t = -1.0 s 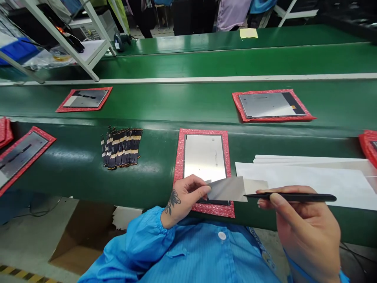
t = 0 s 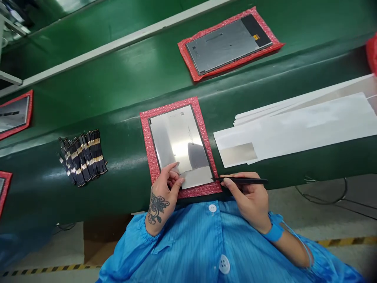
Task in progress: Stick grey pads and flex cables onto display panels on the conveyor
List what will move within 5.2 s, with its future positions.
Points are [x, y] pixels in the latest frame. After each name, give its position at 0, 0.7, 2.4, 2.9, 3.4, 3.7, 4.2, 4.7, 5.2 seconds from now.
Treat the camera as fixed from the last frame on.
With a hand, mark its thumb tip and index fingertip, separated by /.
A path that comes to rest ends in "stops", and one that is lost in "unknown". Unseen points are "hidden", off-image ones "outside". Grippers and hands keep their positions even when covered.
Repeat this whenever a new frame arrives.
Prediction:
black tweezers: [243, 180] [243, 180] hidden hidden [241, 163] [208, 156] [171, 173] [185, 165] [184, 167]
black flex cable: hidden hidden hidden hidden hidden [31, 180] [141, 162] [171, 147] [170, 148]
left hand: [180, 177]/[177, 164] [181, 177]/[179, 166] [219, 201]/[218, 174] [78, 174]/[82, 178] unknown

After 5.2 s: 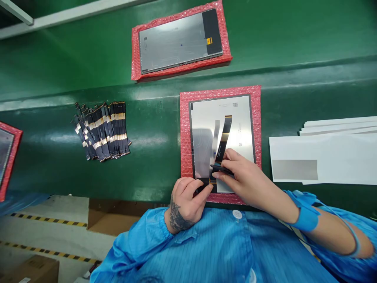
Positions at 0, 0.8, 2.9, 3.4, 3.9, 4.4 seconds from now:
black tweezers: [223, 169] [221, 170] [318, 44] outside outside outside
display panel on red bubble wrap: [222, 145] [222, 145] outside hidden hidden hidden
display panel on red bubble wrap: [180, 41] [180, 41] hidden hidden [238, 159] [231, 154]
grey adhesive pad: hidden hidden [222, 50] [181, 51] [142, 51] [142, 51]
black flex cable: [222, 146] [221, 146] [245, 26] [204, 28] [163, 30] [163, 30]
right hand: [215, 170]/[220, 179] [215, 170]/[218, 179] [305, 19]/[316, 21] outside outside outside/[355, 178]

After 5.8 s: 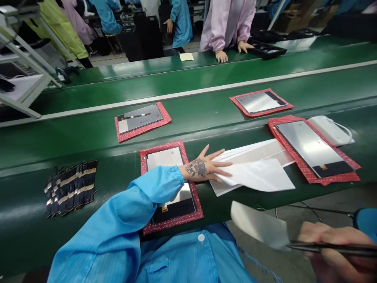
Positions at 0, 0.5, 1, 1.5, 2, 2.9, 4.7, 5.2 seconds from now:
black tweezers: hidden hidden [207, 194] [212, 201] [213, 202] [215, 208] [234, 213] [219, 201]
white backing sheet: [254, 175] outside [46, 281] hidden hidden hidden hidden hidden
left hand: [218, 179]/[227, 174] outside unknown

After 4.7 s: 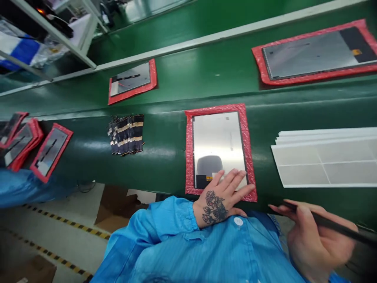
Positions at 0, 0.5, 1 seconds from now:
black tweezers: [330, 224] [309, 201] [289, 179]
left hand: [250, 218]/[252, 184] [178, 174]/[186, 171] [134, 146]/[131, 146]

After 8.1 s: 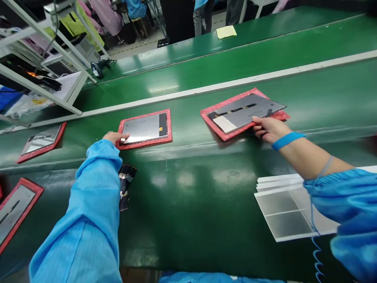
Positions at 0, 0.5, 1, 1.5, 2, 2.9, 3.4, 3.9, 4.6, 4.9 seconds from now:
black tweezers: hidden [319, 175] outside [369, 219] [346, 211] [376, 218] outside [333, 282] [295, 259] [293, 257]
display panel on red bubble wrap: [244, 112] [231, 120] stops
display panel on red bubble wrap: hidden [125, 104] [183, 167] [215, 202] stops
grey adhesive pad: [224, 124] [200, 124] stops
grey adhesive pad: [277, 202] [277, 202] [277, 202] [277, 202] [277, 202] [289, 213] [261, 222] [239, 241] [233, 234] [231, 231]
black flex cable: [239, 109] [222, 115] stops
right hand: [245, 115]/[243, 119] [291, 158]/[291, 161] outside [353, 218]/[339, 208] [326, 207]/[320, 206] [337, 210]/[337, 203] [348, 255]/[353, 230] [297, 272]/[301, 254] [273, 250]/[275, 245] [270, 247]/[271, 244]

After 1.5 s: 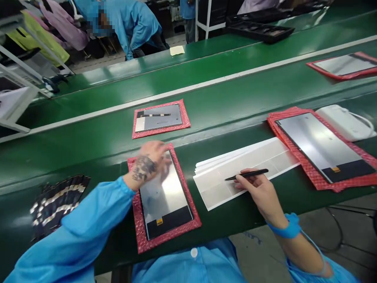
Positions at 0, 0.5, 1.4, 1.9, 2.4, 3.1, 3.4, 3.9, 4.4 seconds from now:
black tweezers: [247, 175] [242, 173] [232, 169] [198, 180] [190, 210] [211, 217] stops
grey adhesive pad: [209, 180] [209, 180] [203, 182] [162, 188] [164, 212] [180, 216] stops
left hand: [173, 163]/[173, 154] [214, 194]/[226, 170] [231, 209]/[230, 188] [178, 228]/[173, 223] [146, 225]/[148, 233] [161, 224]/[161, 237] [163, 224]/[163, 236] stops
right hand: [236, 175]/[240, 173] [229, 173]/[234, 175] [213, 169]/[224, 167] [175, 184]/[195, 173] [173, 212]/[187, 203] [197, 215]/[203, 212] stops

